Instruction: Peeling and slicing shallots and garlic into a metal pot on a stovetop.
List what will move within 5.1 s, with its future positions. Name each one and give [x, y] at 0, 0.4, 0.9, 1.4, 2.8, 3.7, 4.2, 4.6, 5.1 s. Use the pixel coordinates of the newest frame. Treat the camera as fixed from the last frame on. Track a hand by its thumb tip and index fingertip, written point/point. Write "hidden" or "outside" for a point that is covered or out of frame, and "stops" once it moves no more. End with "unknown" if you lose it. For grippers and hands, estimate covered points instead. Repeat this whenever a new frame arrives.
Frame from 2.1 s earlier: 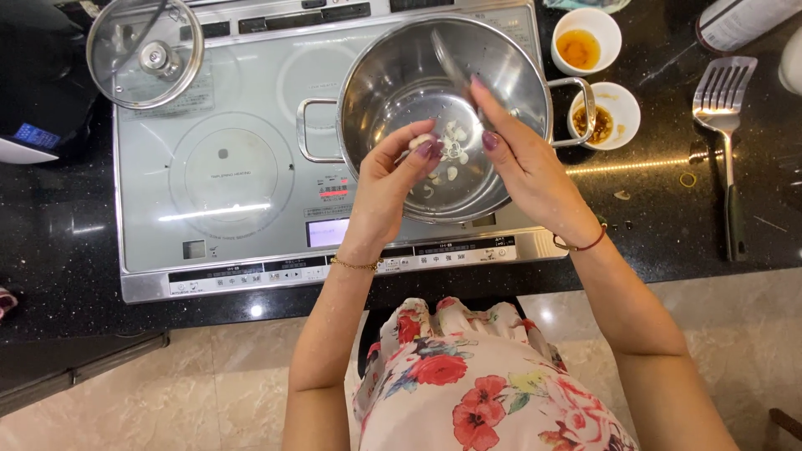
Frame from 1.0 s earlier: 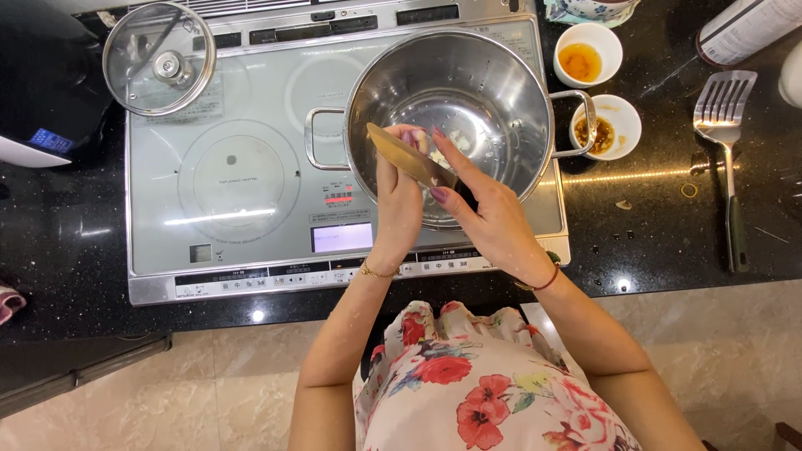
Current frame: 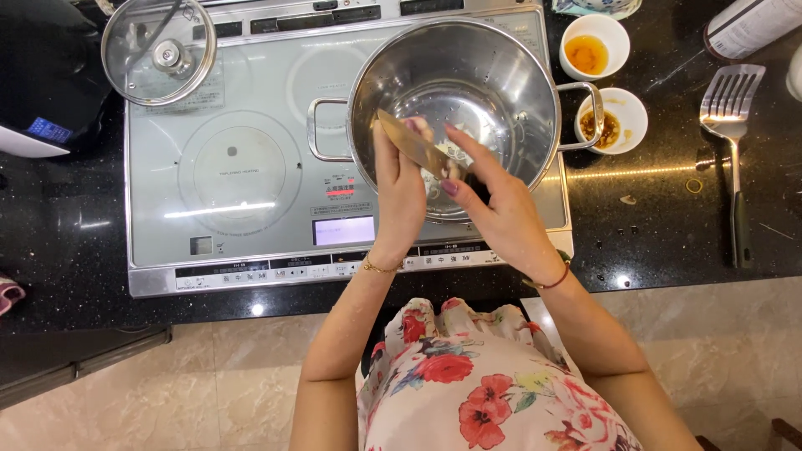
black-handled kitchen knife: [435, 160] [433, 163] [433, 141] [431, 165] [448, 125] [430, 157] [433, 142] [442, 141] [434, 145]
peeled shallot: [424, 130] [424, 135] [450, 152] [420, 130] [454, 158] [441, 145] [451, 152] [454, 155] [447, 160]
left hand: [412, 139]/[420, 122] [409, 143]/[416, 126] [431, 149]/[445, 136] [407, 131]/[412, 119] [438, 147]/[444, 155] [422, 137]/[436, 140] [434, 149]/[446, 137] [441, 151]/[453, 141] [432, 145]/[443, 141]
right hand: [445, 183]/[455, 128] [440, 188]/[446, 129] [443, 169]/[450, 133] [439, 188]/[446, 131] [462, 159]/[469, 133] [438, 181]/[449, 125] [444, 167]/[461, 139] [449, 161]/[466, 143] [448, 169]/[455, 125]

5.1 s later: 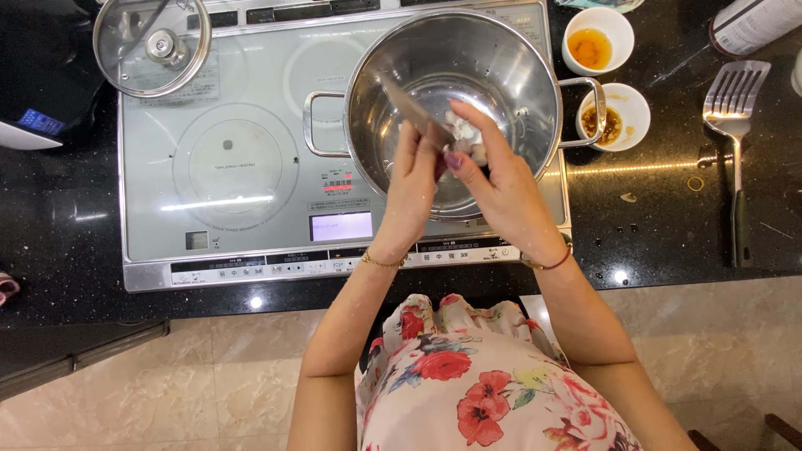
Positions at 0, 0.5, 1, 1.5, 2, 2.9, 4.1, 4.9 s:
black-handled kitchen knife: [436, 133] [430, 155] [426, 140] [432, 125] [438, 125] [430, 146] [452, 118] [482, 137]
peeled shallot: [449, 148] [427, 126] [442, 136] [446, 135] [450, 140] [442, 136] [455, 141] [468, 125]
left hand: [434, 132]/[445, 128] [409, 121]/[421, 122] [423, 134]/[435, 126] [433, 137]/[443, 119] [434, 136]/[445, 132] [421, 134]/[434, 127] [440, 130]/[442, 147] [464, 137]/[457, 129]
right hand: [450, 158]/[458, 112] [437, 180]/[446, 118] [435, 161]/[449, 117] [439, 144]/[458, 128] [446, 148]/[448, 117] [437, 172]/[448, 108] [476, 134]/[453, 132] [504, 125]/[468, 130]

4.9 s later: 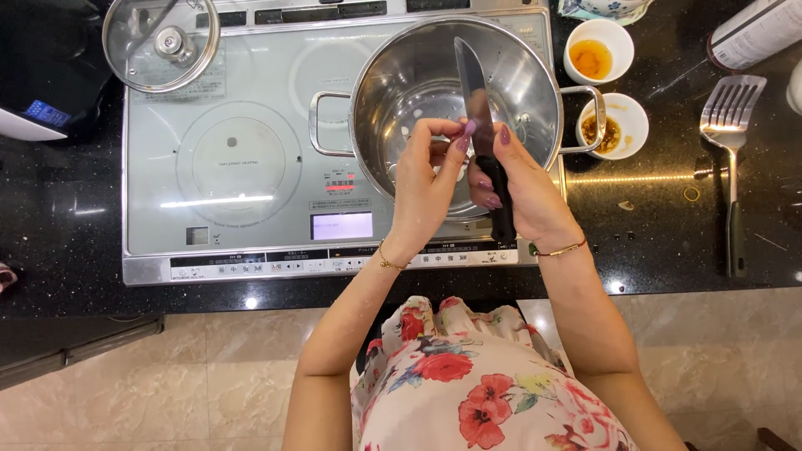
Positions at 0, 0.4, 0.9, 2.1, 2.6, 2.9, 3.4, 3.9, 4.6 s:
black-handled kitchen knife: [482, 140] [483, 143] [470, 142] [430, 148] [445, 127] [438, 135] [437, 141] [433, 144] [441, 135]
peeled shallot: [469, 128] [466, 130] [456, 145] [442, 137] [454, 140] [452, 143] [452, 145] [445, 143] [456, 143]
left hand: [464, 140]/[458, 132] [459, 139]/[460, 124] [451, 136]/[451, 129] [430, 138]/[435, 126] [446, 143]/[452, 146] [437, 142]/[444, 139] [440, 140]/[449, 133] [434, 138]/[442, 133] [445, 145]/[453, 136]
right hand: [504, 128]/[468, 133] [504, 134]/[469, 137] [490, 145]/[462, 147] [438, 174]/[448, 117] [452, 155]/[460, 135] [446, 162]/[462, 126] [445, 167]/[453, 129] [445, 167]/[457, 122] [450, 160]/[462, 136]

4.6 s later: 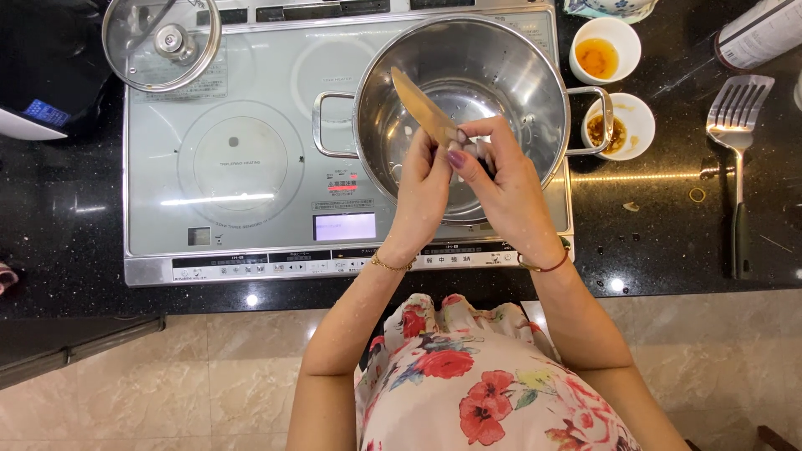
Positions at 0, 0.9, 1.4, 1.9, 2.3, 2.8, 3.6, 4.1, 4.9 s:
black-handled kitchen knife: [442, 132] [440, 133] [436, 140] [447, 159] [449, 168] [449, 164] [514, 139] [650, 158] [520, 122]
left hand: [447, 142]/[455, 133] [442, 140]/[450, 133] [402, 117]/[426, 140] [395, 119]/[408, 149] [400, 123]/[411, 156] [401, 121]/[414, 155] [459, 119]/[497, 164] [455, 142]/[470, 116] [449, 154]/[463, 143]
right hand: [452, 157]/[463, 132] [449, 161]/[460, 133] [445, 157]/[455, 130] [459, 124]/[456, 99] [433, 141]/[432, 128] [455, 144]/[446, 117] [497, 148]/[512, 144] [637, 169]/[637, 162] [499, 162]/[516, 105]

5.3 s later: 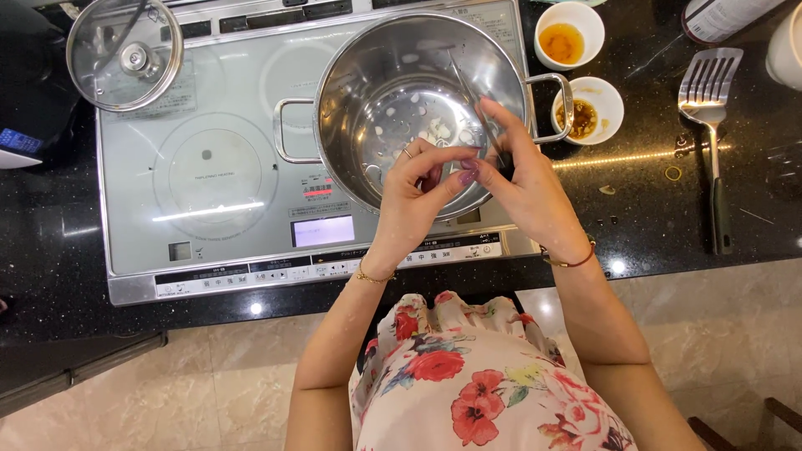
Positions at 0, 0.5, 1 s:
black-handled kitchen knife: [482, 123] [484, 122] [444, 177]
left hand: [469, 178]/[471, 153] [460, 170]/[448, 157] [415, 140]/[423, 125]
right hand: [474, 169]/[488, 102] [467, 167]/[483, 101] [454, 195]/[444, 142]

